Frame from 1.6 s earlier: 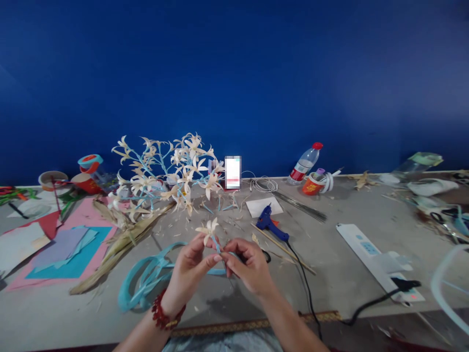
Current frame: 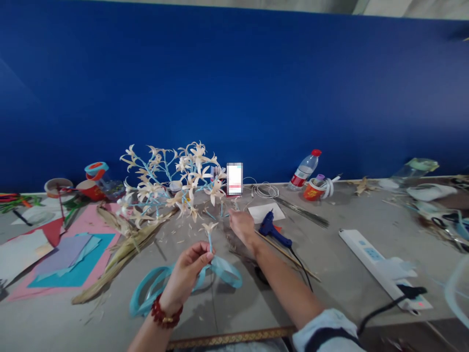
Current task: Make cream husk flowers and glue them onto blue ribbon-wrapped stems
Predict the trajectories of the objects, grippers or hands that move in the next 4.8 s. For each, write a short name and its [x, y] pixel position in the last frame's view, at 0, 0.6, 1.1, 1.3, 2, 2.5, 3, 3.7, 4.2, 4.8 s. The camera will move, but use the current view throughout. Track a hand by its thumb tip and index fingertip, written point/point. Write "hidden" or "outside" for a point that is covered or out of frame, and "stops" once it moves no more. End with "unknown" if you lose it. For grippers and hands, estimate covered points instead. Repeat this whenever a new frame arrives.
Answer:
cream husk flower on long wire stem: [210, 234] [213, 234] [219, 233] [223, 235] [219, 237] [222, 237] [220, 235] [217, 235] [218, 233] [219, 232]
cream husk flower on short blue stem: hidden hidden [241, 227] [242, 233] [240, 237] [232, 236] [230, 236] [226, 236] [227, 235] [229, 233]
left hand: [213, 253]/[212, 254] [217, 252]/[215, 253] [224, 251]/[223, 252] [228, 255]/[227, 254] [227, 257]/[223, 255] [230, 257]/[226, 256] [229, 255]/[227, 252] [225, 256]/[223, 252] [225, 255]/[221, 251] [228, 252]/[225, 250]
right hand: [232, 217]/[230, 216] [233, 217]/[232, 219] [240, 235]/[244, 233] [240, 243]/[245, 241] [235, 251]/[239, 249] [233, 250]/[237, 248] [233, 251]/[234, 247] [230, 263]/[232, 264] [227, 259]/[227, 263] [229, 259]/[229, 261]

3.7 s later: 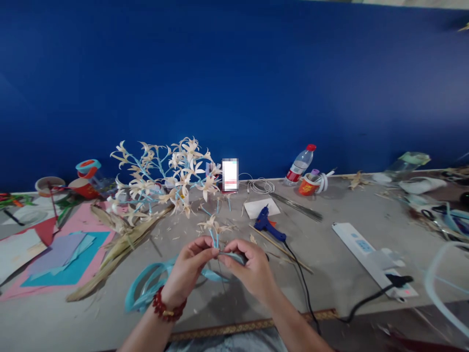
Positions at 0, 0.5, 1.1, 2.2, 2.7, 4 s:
cream husk flower on long wire stem: [210, 230] [211, 228] [212, 226] [207, 230] [202, 236] [190, 243]
cream husk flower on short blue stem: [218, 231] [219, 229] [221, 227] [220, 234] [212, 240] [197, 240]
right hand: [223, 256]/[224, 257] [220, 253]/[219, 256] [222, 253]/[222, 255] [226, 249]/[224, 251] [225, 251]/[223, 255] [255, 247]/[254, 229]

